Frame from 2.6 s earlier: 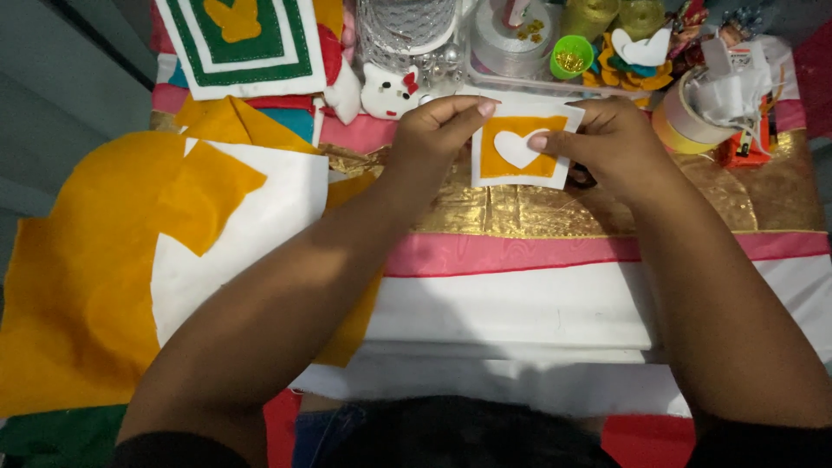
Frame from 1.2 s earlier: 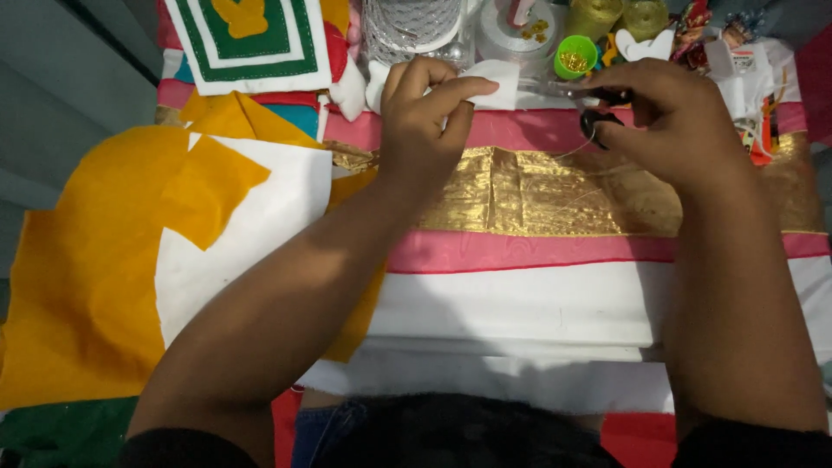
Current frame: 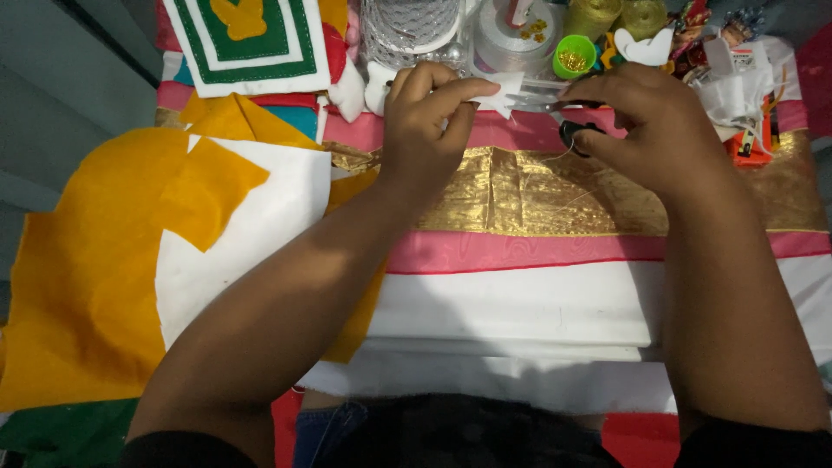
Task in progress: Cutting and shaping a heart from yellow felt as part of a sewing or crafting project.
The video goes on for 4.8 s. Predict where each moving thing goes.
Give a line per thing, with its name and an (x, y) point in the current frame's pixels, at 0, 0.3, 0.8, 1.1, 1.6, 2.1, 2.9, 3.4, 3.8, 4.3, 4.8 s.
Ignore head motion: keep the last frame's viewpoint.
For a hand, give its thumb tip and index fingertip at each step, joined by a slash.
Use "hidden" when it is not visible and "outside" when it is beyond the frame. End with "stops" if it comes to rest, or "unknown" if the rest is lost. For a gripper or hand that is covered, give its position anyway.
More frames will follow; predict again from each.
white and yellow felt square with heart: (499, 94) (501, 96) (504, 96) (500, 101) (493, 111) (522, 122) (549, 130) (552, 157) (551, 189) stops
black-handled scissors: (569, 112) (566, 112) (565, 111) (575, 103) (602, 144) hidden hidden hidden hidden (611, 155) (611, 155)
large yellow felt sheet: (110, 266) (110, 266) (110, 266) (110, 266) (110, 266) (110, 266) (110, 266) (110, 266) (110, 266) (129, 300) (259, 343)
white felt sheet with red mark: (243, 229) (243, 229) (243, 229) (243, 229) (243, 229) (243, 229) (243, 229) (243, 229) (243, 229) (263, 232) (284, 237)
left hand: (463, 101)/(493, 85) (465, 102)/(497, 88) (470, 101)/(497, 89) (467, 105)/(496, 88) (466, 91)/(464, 82) (513, 140)/(504, 92) (507, 89)/(534, 39) (72, 201)/(23, 159) (274, 301)/(273, 284) (293, 269)/(250, 208) (269, 252)/(237, 194)
right hand: (577, 133)/(565, 96) (574, 137)/(563, 97) (574, 129)/(566, 94) (585, 125)/(573, 84) (629, 151)/(609, 136) (536, 123)/(526, 102) (578, 93)/(573, 100) (559, 109)/(559, 110) (549, 127)/(547, 111) (361, 197)/(374, 198) (478, 164)/(491, 152)

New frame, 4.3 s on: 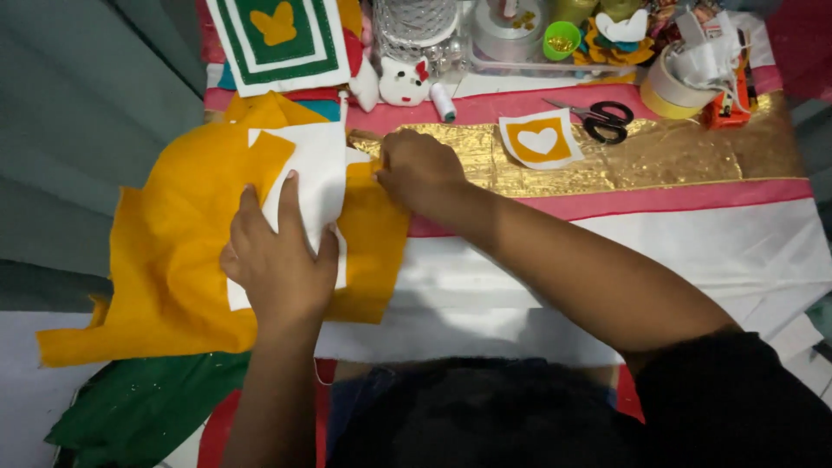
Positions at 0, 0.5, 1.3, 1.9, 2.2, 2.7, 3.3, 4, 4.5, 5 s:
black-handled scissors: (594, 118) (594, 118) (594, 118) (600, 124) (654, 97) (510, 112) (574, 78) (551, 111) (558, 118) (576, 110)
large yellow felt sheet: (202, 247) (309, 264) (392, 236) (397, 221) (394, 226) (400, 224) (430, 201) (426, 188) (422, 202) (422, 187)
white felt sheet with red mark: (302, 195) (321, 194) (364, 224) (371, 224) (370, 228) (376, 232) (392, 207) (381, 198) (379, 199) (371, 191)
left hand: (326, 231)/(290, 178) (308, 210)/(280, 163) (452, 168)/(429, 160) (426, 164)/(466, 143) (431, 165)/(461, 137) (459, 177)/(464, 138) (470, 167)/(473, 168) (449, 130)/(463, 129) (427, 83)/(425, 84) (439, 114)/(462, 33)
right hand: (379, 174)/(391, 174) (477, 128)/(488, 118) (635, 106)/(609, 83) (606, 146)/(608, 137) (650, 112)/(663, 71) (487, 146)/(525, 87) (545, 101)/(591, 51) (533, 139)/(553, 87) (553, 152)/(556, 100) (567, 132)/(577, 81)

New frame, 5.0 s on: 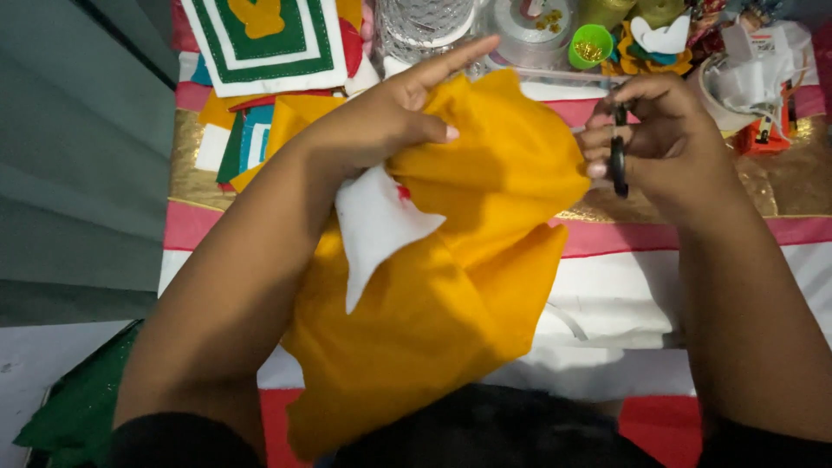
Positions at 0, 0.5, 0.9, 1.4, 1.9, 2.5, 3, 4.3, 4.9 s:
black-handled scissors: (618, 137) (666, 87) (690, 155) (664, 142) (636, 155) (619, 156) (615, 158) (565, 164) (545, 171)
white felt sheet with red mark: (377, 227) (404, 251) (403, 245) (400, 243) (397, 245) (398, 247) (398, 247) (401, 245) (402, 240)
left hand: (461, 140)/(494, 40) (498, 166)/(496, 160) (485, 119)/(472, 118) (465, 118)/(468, 117) (459, 112)/(455, 126) (457, 114)/(456, 127) (458, 108)/(446, 125) (457, 110)/(454, 126) (444, 93)/(479, 61)
right hand: (602, 160)/(623, 104) (610, 128)/(687, 76) (705, 184)/(669, 142) (679, 154)/(645, 142) (657, 164)/(621, 156) (636, 167)/(601, 162) (628, 177)/(596, 161) (570, 178)/(541, 171) (556, 187)/(513, 168)

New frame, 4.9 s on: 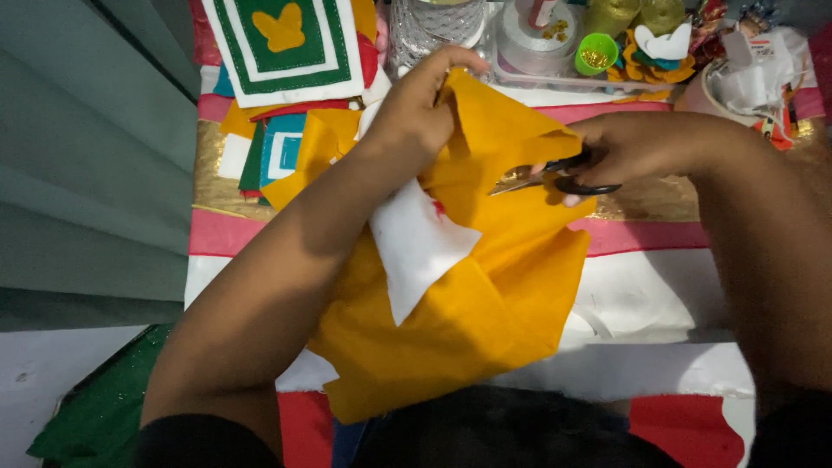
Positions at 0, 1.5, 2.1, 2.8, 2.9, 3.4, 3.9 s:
black-handled scissors: (553, 175) (596, 205) (521, 211) (509, 211) (509, 210) (532, 198) (522, 192)
white felt sheet with red mark: (416, 244) (412, 240) (410, 242) (398, 240) stops
left hand: (455, 104)/(488, 73) (452, 119)/(488, 53) (452, 118)/(490, 46) (412, 131)/(485, 56) (409, 130)/(483, 55) (407, 124)/(479, 44) (409, 122)/(475, 43)
right hand: (564, 191)/(521, 173) (597, 231)/(561, 205) (520, 236)/(501, 202) (501, 234)/(502, 211) (503, 232)/(503, 210) (522, 215)/(518, 202) (516, 215)/(508, 192)

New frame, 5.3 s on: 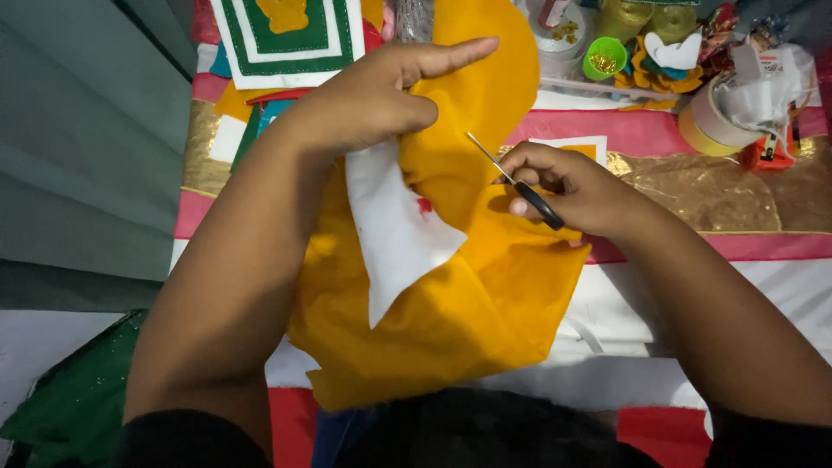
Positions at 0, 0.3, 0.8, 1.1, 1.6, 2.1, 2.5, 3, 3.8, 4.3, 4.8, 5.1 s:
black-handled scissors: (517, 185) (512, 181) (515, 185) (515, 184) (521, 183) (521, 183) (525, 182) (524, 178) (701, 70) (722, 65) (742, 60) (752, 57)
large yellow felt sheet: (449, 273) (449, 275) (452, 277) (454, 278) (453, 277) (453, 281) (452, 285) (455, 290) (471, 294) (447, 325) (332, 200) (322, 200)
white felt sheet with red mark: (397, 234) (396, 236) (404, 239) (404, 242) (406, 240) (406, 243) (408, 246) (406, 251) (420, 272) (382, 290) (231, 164) (104, 159)
small yellow felt rectangle: hidden hidden hidden hidden hidden hidden hidden hidden (635, 87) (655, 79) (673, 72) (683, 68)
left hand: (417, 114)/(492, 41) (419, 119)/(496, 44) (436, 134)/(520, 71) (447, 145)/(529, 85) (451, 132)/(512, 87) (471, 155)/(525, 99) (481, 169)/(511, 116) (484, 181)/(507, 124) (521, 226)/(543, 151) (481, 246)/(489, 248) (290, 80)/(313, 63) (369, 97)/(407, 68)
right hand: (508, 204)/(501, 186) (503, 206)/(503, 187) (506, 209)/(500, 189) (504, 208)/(498, 187) (509, 204)/(507, 184) (512, 206)/(508, 184) (521, 202)/(509, 179) (517, 209)/(508, 177) (701, 85)/(731, 40) (792, 65)/(821, 24) unknown

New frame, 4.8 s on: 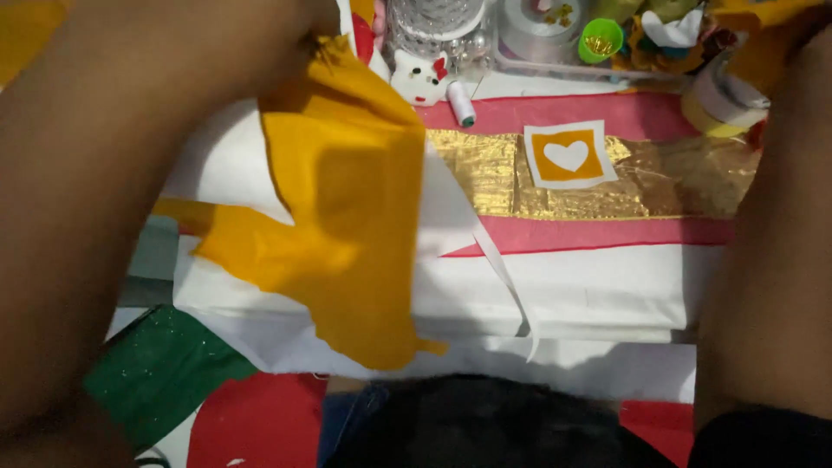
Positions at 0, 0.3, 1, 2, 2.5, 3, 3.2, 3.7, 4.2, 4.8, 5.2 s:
white and yellow felt square with heart: (567, 156) (567, 156) (567, 156) (567, 156) (572, 91) (530, 102) (531, 97) (540, 111) (549, 145) (527, 158) (592, 146)
black-handled scissors: (747, 43) (758, 40) (604, 107) (630, 104) (697, 56) (632, 93) (629, 92) (628, 94) (642, 95) (625, 110) (689, 80)
large yellow felt sheet: (331, 195) (323, 195) (289, 118) stops
white felt sheet with red mark: (234, 162) (112, 161) (177, 170) stops
small yellow felt rectangle: (676, 57) (686, 53) (527, 113) (488, 80) (505, 69) (506, 46) (502, 45) (501, 62) (533, 83) (529, 95) (514, 77)
left hand: (287, 79)/(310, 61) (365, 93)/(404, 63) (535, 98)/(531, 91) (472, 85)/(478, 64) (503, 95)/(508, 80) (468, 58)/(522, 63) (476, 59)/(517, 59) (519, 87)/(519, 84) (535, 104)/(537, 122) (522, 88)/(523, 98) (499, 46)/(470, 61)

